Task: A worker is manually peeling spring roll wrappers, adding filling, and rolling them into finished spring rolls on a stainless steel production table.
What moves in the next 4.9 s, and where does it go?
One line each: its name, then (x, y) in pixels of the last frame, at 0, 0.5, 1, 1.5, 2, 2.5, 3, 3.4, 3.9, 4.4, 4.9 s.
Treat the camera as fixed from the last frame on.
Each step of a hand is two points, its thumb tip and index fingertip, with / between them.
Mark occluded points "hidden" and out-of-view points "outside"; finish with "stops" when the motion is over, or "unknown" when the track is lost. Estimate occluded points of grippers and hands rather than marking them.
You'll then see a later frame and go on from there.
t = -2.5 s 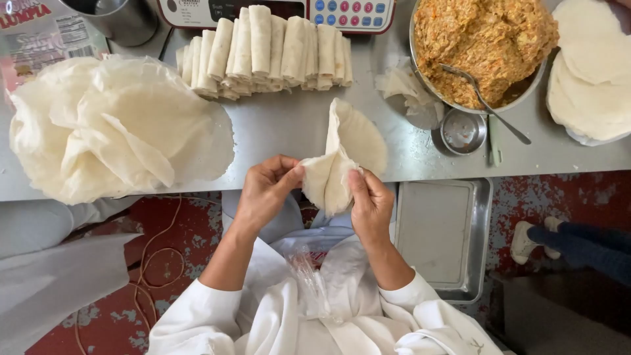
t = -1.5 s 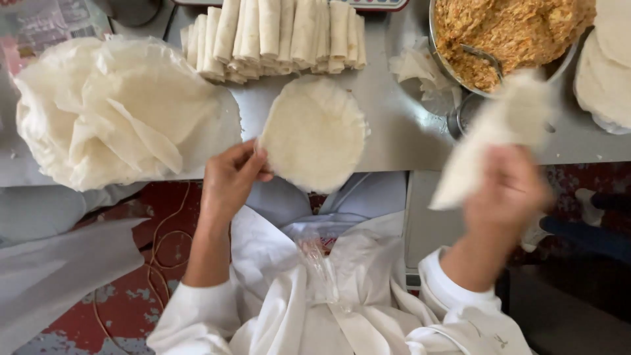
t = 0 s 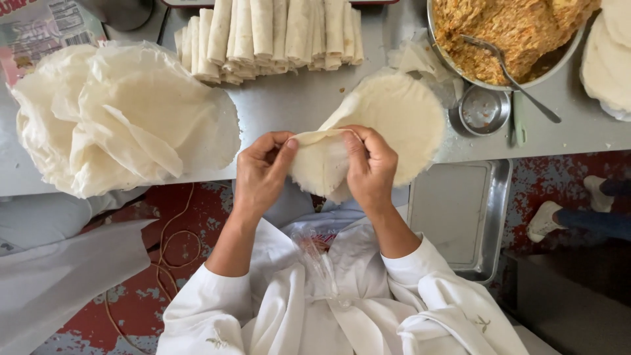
thin stack of round wrappers: (321, 161) (331, 156) (347, 156) (335, 139) (304, 129) (309, 114) (316, 128) (314, 130) stops
single thin wrapper: hidden hidden hidden (430, 162) (504, 121) hidden hidden hidden hidden hidden hidden
left hand: (292, 145)/(296, 143) (318, 137)/(325, 139) (341, 140)/(351, 138) (287, 117)/(295, 122) (249, 116)/(269, 111) (295, 152)/(292, 144) (306, 158)/(302, 153) (308, 141)/(299, 125) (305, 143)/(298, 134) stops
right hand: (348, 132)/(340, 127) (336, 147)/(341, 123) (349, 150)/(350, 137) (468, 143)/(466, 131) (524, 118)/(520, 111) (281, 177)/(300, 140) (330, 153)/(325, 150) (334, 153)/(328, 142) (430, 193)/(449, 189) (423, 209)/(450, 199) (438, 214)/(471, 212)

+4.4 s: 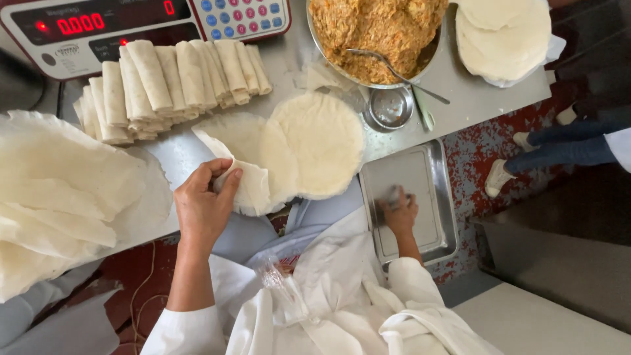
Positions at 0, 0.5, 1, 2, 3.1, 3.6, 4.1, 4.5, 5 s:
thin stack of round wrappers: (242, 163) (239, 163) (240, 162) (245, 161) (285, 170) (272, 155) (236, 155) (236, 147) (242, 154)
single thin wrapper: hidden hidden hidden hidden hidden (359, 150) (409, 94) hidden hidden
left hand: (237, 172)/(228, 166) (234, 172)/(225, 167) (233, 173)/(224, 168) (235, 171)/(227, 163) (262, 158)/(267, 164) (232, 146)/(236, 157) (175, 159)/(206, 153) (224, 187)/(219, 177) (216, 182)/(188, 156)
right hand: (380, 202)/(400, 186) (395, 203)/(421, 193) (398, 202)/(418, 187) (480, 204)/(524, 190) (301, 146)/(295, 146) (392, 120)/(382, 117) (387, 106)/(420, 94) (220, 193)/(221, 175) (266, 154)/(261, 148)

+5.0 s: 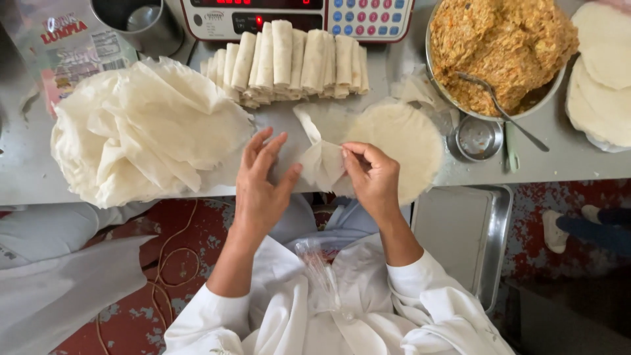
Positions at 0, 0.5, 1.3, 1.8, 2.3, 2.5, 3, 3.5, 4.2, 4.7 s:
thin stack of round wrappers: (323, 146) (325, 149) (315, 168) (308, 173) (288, 172) (258, 165) hidden hidden hidden hidden
thick stack of round wrappers: (396, 148) (396, 148) (396, 148) (396, 148) (396, 148) (396, 148) (388, 148) (355, 151) (354, 152) (362, 160)
single thin wrapper: hidden hidden hidden (344, 168) (420, 175) (468, 171) (161, 133) stops
left hand: (297, 164)/(282, 135) outside (281, 165)/(286, 159) (289, 154)/(291, 152) (236, 144)/(245, 150) (239, 145)/(246, 138) (111, 120)/(45, 92) (321, 178)/(322, 168) (346, 194)/(321, 156) (336, 182)/(338, 180)
right hand: (346, 152)/(343, 145) (343, 156)/(340, 151) (342, 157)/(338, 153) (355, 149)/(350, 150) (473, 148)/(467, 135) (501, 153)/(494, 142) (353, 189)/(354, 172) (313, 196)/(327, 170) (336, 175)/(330, 181) (335, 176)/(349, 158)

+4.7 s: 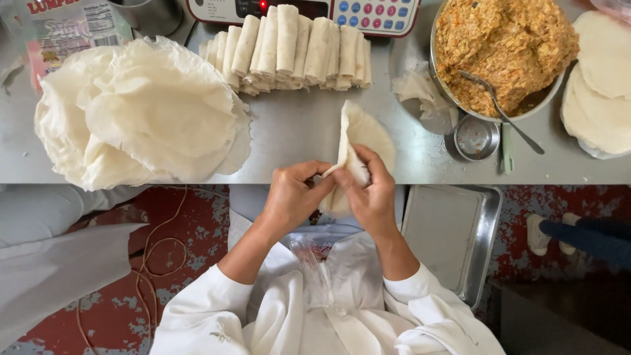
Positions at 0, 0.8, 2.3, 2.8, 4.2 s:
thick stack of round wrappers: (361, 153) (541, 200) (337, 162) (349, 155) (359, 165)
flat round wrapper: hidden (299, 142) (294, 127) stops
left hand: (335, 174)/(337, 172) (261, 134)/(248, 124) (297, 164)/(300, 166) (331, 191)/(321, 156) (300, 156)/(307, 150)
right hand: (335, 168)/(349, 150) (610, 205)/(597, 169) (361, 171)/(356, 175) (335, 175)/(333, 160) (353, 179)/(344, 156)

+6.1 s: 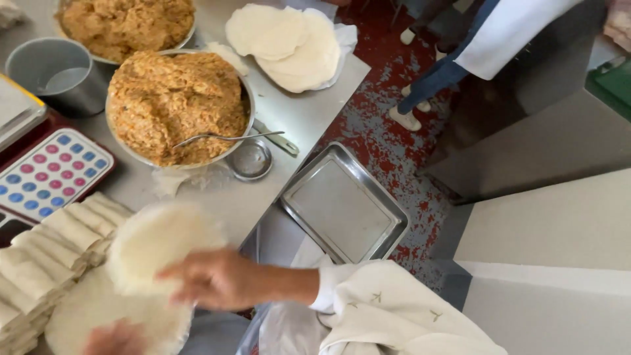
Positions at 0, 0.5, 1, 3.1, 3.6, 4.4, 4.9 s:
thick stack of round wrappers: (166, 247) (161, 281) (176, 299) hidden (181, 319) (182, 274) (184, 257)
right hand: (185, 289)/(170, 265) (172, 319)/(161, 306) (178, 292)/(168, 295) (68, 298)/(81, 273) (205, 297)/(163, 260) (173, 318)/(166, 306) (167, 288)/(186, 290)

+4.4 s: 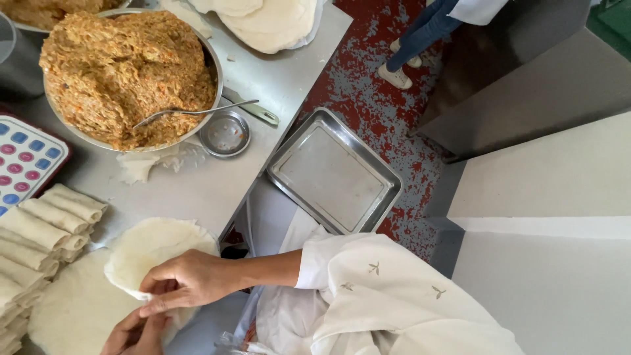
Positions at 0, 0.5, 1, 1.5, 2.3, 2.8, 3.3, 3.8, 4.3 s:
thick stack of round wrappers: (161, 264) (158, 248) (177, 254) (165, 258) (147, 296) (140, 287) (165, 285) (169, 283) (170, 275)
left hand: (162, 303)/(160, 302) (156, 293)/(152, 285) (149, 292)/(145, 284) (147, 307)/(128, 293) (143, 307)/(138, 301) (128, 310)/(120, 306) (165, 297)/(112, 293) (129, 298)/(124, 296) (136, 302)/(130, 294)
right hand: (151, 314)/(145, 300) (142, 282)/(164, 282) (179, 253)/(174, 252) (171, 268)/(166, 255) (146, 307)/(141, 300) (151, 275)/(145, 277) (163, 276)/(153, 280) (173, 266)/(146, 264) (181, 273)/(148, 274)

